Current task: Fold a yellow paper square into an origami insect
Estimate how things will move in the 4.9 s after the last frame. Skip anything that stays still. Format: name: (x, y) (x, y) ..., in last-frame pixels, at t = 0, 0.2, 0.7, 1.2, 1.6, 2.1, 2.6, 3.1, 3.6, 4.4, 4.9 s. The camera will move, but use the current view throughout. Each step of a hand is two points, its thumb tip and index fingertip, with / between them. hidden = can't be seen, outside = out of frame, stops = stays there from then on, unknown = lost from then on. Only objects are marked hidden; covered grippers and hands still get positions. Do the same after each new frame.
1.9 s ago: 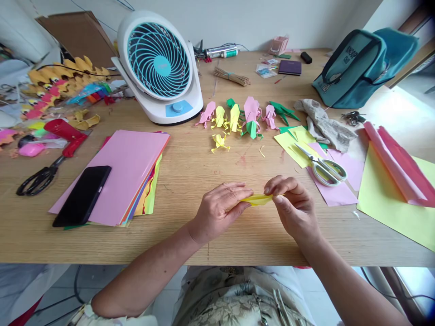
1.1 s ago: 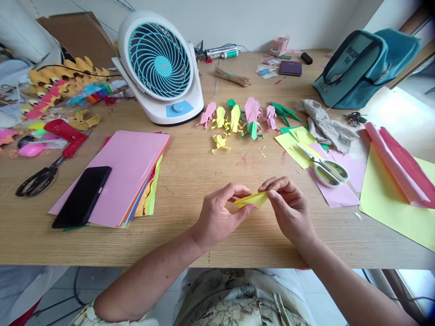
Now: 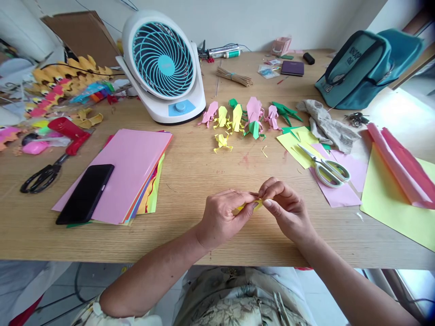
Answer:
yellow folded origami paper: (256, 204) (257, 203) (258, 201) (253, 201) (255, 202) (258, 200) (259, 200) (260, 201) (249, 196) (250, 206) (251, 204)
left hand: (255, 203)/(263, 203) (253, 203)/(263, 202) (250, 201)/(260, 203) (251, 201)/(253, 203) (250, 201)/(253, 204) (248, 199)/(251, 202) (253, 202)/(253, 199) (252, 200)/(252, 201) (241, 201)/(247, 199) (236, 205)/(247, 206) (235, 218)/(251, 203)
right hand: (263, 202)/(265, 204) (265, 200)/(268, 203) (258, 202)/(258, 197) (259, 201)/(260, 203) (262, 201)/(264, 203) (263, 200)/(265, 201) (264, 196)/(268, 202) (264, 200)/(267, 204) (262, 208)/(257, 210) (259, 220)/(247, 210) (257, 242)/(243, 222)

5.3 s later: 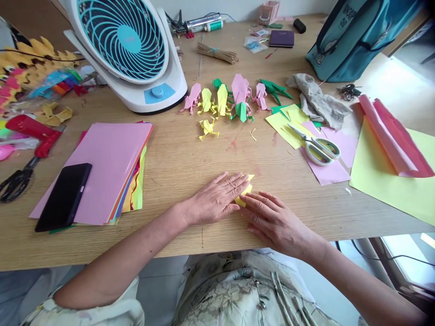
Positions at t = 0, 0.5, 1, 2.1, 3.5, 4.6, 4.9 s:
left hand: (240, 207)/(254, 186) (252, 180)/(265, 165) (258, 185)/(264, 161) (269, 197)/(275, 175) (241, 184)/(237, 183) (242, 171)/(227, 184) (240, 169)/(224, 181)
right hand: (249, 228)/(236, 210) (248, 229)/(237, 211) (253, 232)/(242, 221) (247, 249)/(238, 221) (245, 186)/(247, 180) (244, 187)/(257, 193) (241, 194)/(261, 195)

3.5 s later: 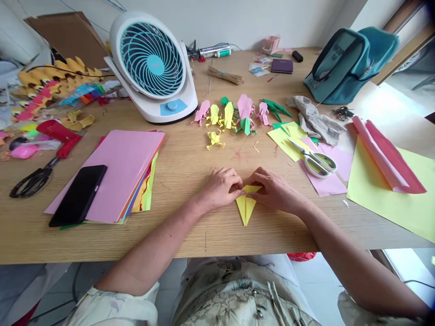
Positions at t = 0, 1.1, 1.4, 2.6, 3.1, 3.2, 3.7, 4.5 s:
yellow folded origami paper: (245, 205) (246, 196) (246, 193) (248, 201) (250, 196) (253, 192) (257, 183) (262, 176)
left hand: (244, 191)/(240, 190) (246, 179)/(231, 190) (245, 177)/(229, 187) (253, 191)/(235, 196) (249, 183)/(237, 196) (249, 184)/(240, 196) (249, 191)/(241, 198) (251, 191)/(244, 198)
right hand: (248, 193)/(250, 188) (247, 193)/(259, 201) (245, 200)/(263, 202) (249, 185)/(254, 190) (254, 178)/(257, 184) (257, 175)/(260, 182) (266, 167)/(268, 174) (274, 161)/(275, 171)

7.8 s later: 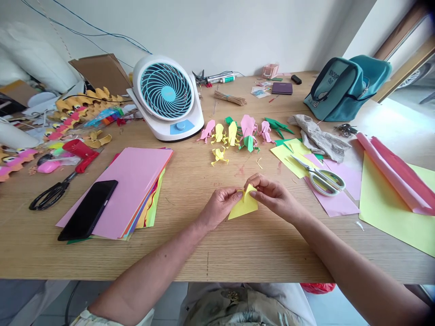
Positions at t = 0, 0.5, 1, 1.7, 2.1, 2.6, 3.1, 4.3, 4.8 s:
right hand: (250, 192)/(247, 193) (252, 194)/(251, 198) (251, 189)/(247, 191) (246, 192)/(252, 198) (245, 192)/(253, 201) (251, 195)/(244, 192) (247, 193)/(249, 195) (248, 191)/(249, 191) (247, 196)/(247, 191)

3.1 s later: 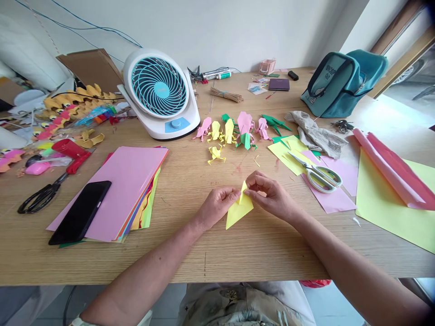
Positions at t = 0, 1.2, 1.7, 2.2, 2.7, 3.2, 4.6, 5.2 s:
yellow folded origami paper: (240, 206) (240, 204) (238, 202) (236, 197) (236, 197) (235, 199) (239, 199) (240, 195)
left hand: (246, 194)/(246, 203) (246, 194)/(250, 194) (244, 194)/(246, 194) (238, 190)/(242, 192) stops
right hand: (245, 191)/(246, 193) (245, 190)/(246, 189) (245, 194)/(245, 190) (245, 197)/(244, 196) (250, 198)/(242, 198) (248, 195)/(247, 196) (243, 192)/(249, 189) (241, 195)/(248, 196)

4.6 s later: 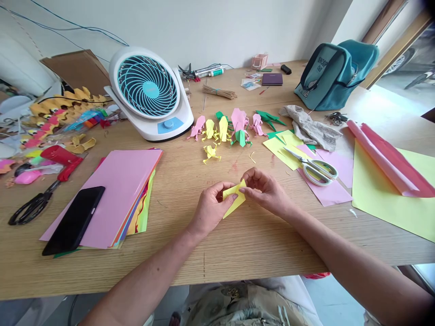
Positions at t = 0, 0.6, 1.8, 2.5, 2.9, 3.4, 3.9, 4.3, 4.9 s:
left hand: (239, 195)/(240, 189) (237, 194)/(238, 188) (235, 195)/(235, 192) (236, 194)/(231, 199) (239, 193)/(234, 199) (239, 191)/(231, 198) (237, 188)/(234, 187) (230, 188)/(238, 179) (230, 189)/(234, 185)
right hand: (239, 191)/(245, 187) (236, 194)/(244, 194) (242, 187)/(249, 191) (238, 194)/(246, 197) (238, 193)/(249, 197) (240, 191)/(250, 196) (239, 192)/(242, 193) (239, 194)/(242, 196) (244, 190)/(240, 191)

